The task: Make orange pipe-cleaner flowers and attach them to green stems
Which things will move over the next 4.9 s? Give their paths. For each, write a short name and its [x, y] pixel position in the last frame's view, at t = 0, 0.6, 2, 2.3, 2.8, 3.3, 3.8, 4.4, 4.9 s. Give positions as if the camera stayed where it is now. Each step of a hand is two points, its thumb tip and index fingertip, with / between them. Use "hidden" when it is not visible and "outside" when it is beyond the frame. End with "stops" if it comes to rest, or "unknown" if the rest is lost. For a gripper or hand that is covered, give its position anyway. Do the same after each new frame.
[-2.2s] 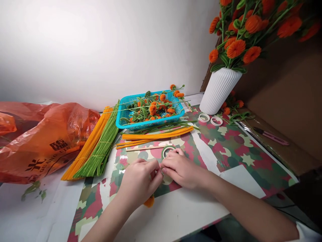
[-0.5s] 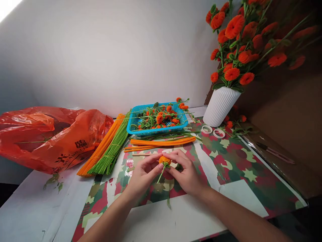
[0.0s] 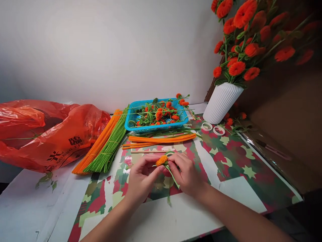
orange pipe-cleaner flower with green stem: [163, 161] [163, 159] [164, 164] [166, 166] [163, 163] [161, 164] [158, 179] [156, 167] [160, 166]
left hand: [163, 165]/[161, 160] [163, 163]/[158, 159] [163, 160]/[163, 160] [165, 165]/[164, 169] [162, 166]/[162, 158] [158, 172]/[156, 160] [156, 180]/[171, 175] [147, 160]/[164, 159] [157, 162]/[166, 164]
right hand: [170, 161]/[167, 168] [168, 162]/[168, 169] [168, 166]/[171, 174] [171, 170]/[177, 176] [171, 169]/[172, 168] [168, 173]/[166, 177] [163, 182]/[156, 186] [162, 181]/[162, 188] [162, 182]/[164, 189]

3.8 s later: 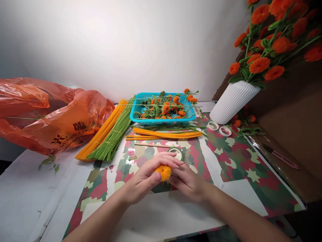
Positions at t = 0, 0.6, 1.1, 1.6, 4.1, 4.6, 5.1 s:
orange pipe-cleaner flower with green stem: [164, 173] [162, 161] [165, 160] [166, 160] hidden hidden hidden
left hand: [163, 174]/[177, 170] [153, 153]/[169, 154] [163, 156]/[171, 159] [160, 153]/[173, 157] unknown
right hand: [168, 177]/[160, 179] [167, 176]/[166, 182] [167, 176]/[168, 183] [169, 166]/[163, 176] [177, 143]/[175, 141] [155, 138]/[153, 137] [160, 130]/[157, 130]

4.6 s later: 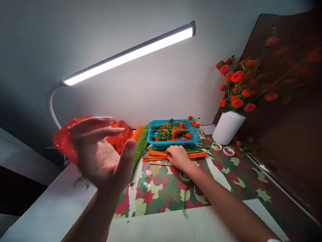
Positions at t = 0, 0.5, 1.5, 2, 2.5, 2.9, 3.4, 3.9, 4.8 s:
orange pipe cleaner: hidden hidden hidden hidden [140, 140] [129, 169] [146, 149] [106, 171] [135, 159]
orange pipe cleaner: hidden hidden hidden hidden [144, 145] [133, 157] [183, 150] [190, 153] [193, 152]
left hand: [133, 135]/[129, 130] [149, 162]/[149, 160] [149, 161]/[152, 161] [151, 158]/[151, 160] [125, 124]/[121, 124] [135, 127]/[131, 132] [161, 138]/[162, 146] [152, 146]/[161, 139] [169, 148]/[166, 151]
right hand: [168, 157]/[166, 157] [172, 150]/[169, 150] [172, 151]/[170, 151] [171, 154]/[168, 154] [170, 156]/[168, 156] [165, 151]/[162, 145] [202, 123]/[198, 126] [172, 148]/[167, 153] [172, 147]/[172, 157]

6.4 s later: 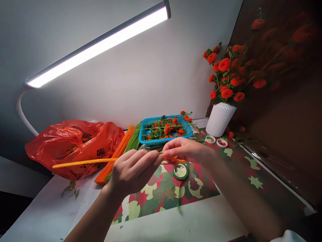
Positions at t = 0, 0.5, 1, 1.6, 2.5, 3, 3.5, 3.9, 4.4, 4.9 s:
orange pipe cleaner: [108, 160] [123, 166] [107, 163] [157, 156] [115, 172] [121, 153] [111, 157] [109, 179] [113, 165] [112, 170]
orange pipe cleaner: [177, 160] [199, 149] [168, 150] [167, 156] [168, 152] [177, 166] [180, 155] [200, 147] [170, 158] [201, 146]
left hand: [159, 158]/[162, 160] [158, 152]/[156, 158] [155, 152]/[159, 152] [160, 154]/[158, 163] [159, 151]/[159, 155] [159, 161]/[164, 163] [158, 157]/[159, 161] [160, 155]/[160, 157] [157, 157]/[163, 157] [157, 155]/[161, 157]
right hand: [163, 155]/[166, 159] [165, 150]/[165, 157] [162, 148]/[167, 151] [165, 152]/[167, 157] [161, 152]/[167, 154] [168, 149]/[166, 163] [162, 160]/[167, 165] [164, 154]/[170, 162] [166, 157]/[169, 165] [168, 158]/[169, 165]

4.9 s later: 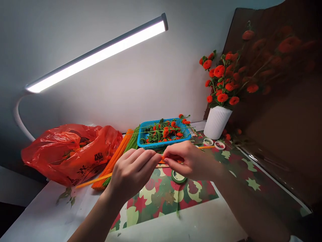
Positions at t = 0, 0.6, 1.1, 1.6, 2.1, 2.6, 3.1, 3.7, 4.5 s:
orange pipe cleaner: [111, 175] [156, 162] [113, 177] [116, 166] [110, 171] [152, 148] [175, 160] [168, 146] [175, 151]
orange pipe cleaner: [199, 149] [190, 139] [169, 160] [169, 161] [208, 164] [241, 142] [232, 152] [234, 159] [236, 163]
thin wooden stick: [161, 166] [161, 166] [161, 166] [161, 166] [161, 166] [161, 166] hidden hidden [156, 129]
left hand: [156, 159]/[160, 160] [161, 160]/[158, 171] [160, 160]/[161, 161] [162, 161]/[161, 166] [164, 171]/[156, 182] [140, 152]/[132, 162] [158, 156]/[154, 166] [154, 162]/[152, 164] [152, 142]/[153, 147]
right hand: [166, 161]/[168, 168] [165, 157]/[168, 165] [170, 157]/[176, 168] [169, 161]/[180, 169] [170, 172]/[179, 175] [196, 142]/[204, 149] [162, 165]/[163, 163] [168, 145]/[168, 150] [166, 150]/[171, 156]

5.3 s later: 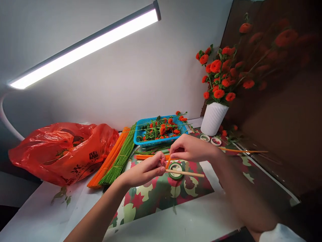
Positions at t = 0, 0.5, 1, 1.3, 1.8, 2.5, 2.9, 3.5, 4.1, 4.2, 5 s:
orange pipe cleaner: [170, 159] [181, 149] [165, 152] [173, 158] [178, 145] [171, 142] [172, 152] [174, 142] [172, 148] [171, 148] [177, 144]
orange pipe cleaner: [234, 151] [232, 148] [226, 149] [232, 148] [228, 141] [220, 143] [221, 147] [223, 134] [219, 149] [218, 150] [222, 144]
thin wooden stick: [182, 173] [161, 157] [160, 132] [179, 160] [164, 157] [161, 131] [179, 150] [171, 142] [164, 135] [163, 134] [165, 152]
left hand: [167, 168]/[162, 169] [161, 156]/[156, 161] [154, 146]/[154, 150] [163, 159]/[164, 160] [164, 158]/[163, 164] [156, 145]/[153, 155] [162, 152]/[158, 162] [158, 148]/[159, 151] [153, 144]/[155, 145] [153, 143]/[154, 144] [160, 155]/[163, 154]
right hand: [172, 156]/[174, 163] [166, 155]/[169, 162] [163, 155]/[162, 157] [171, 163]/[171, 164] [167, 153]/[168, 158] [157, 149]/[156, 151] [168, 158]/[169, 157] [162, 144]/[163, 147] [156, 147]/[153, 149] [155, 147]/[151, 148] [167, 151]/[171, 153]

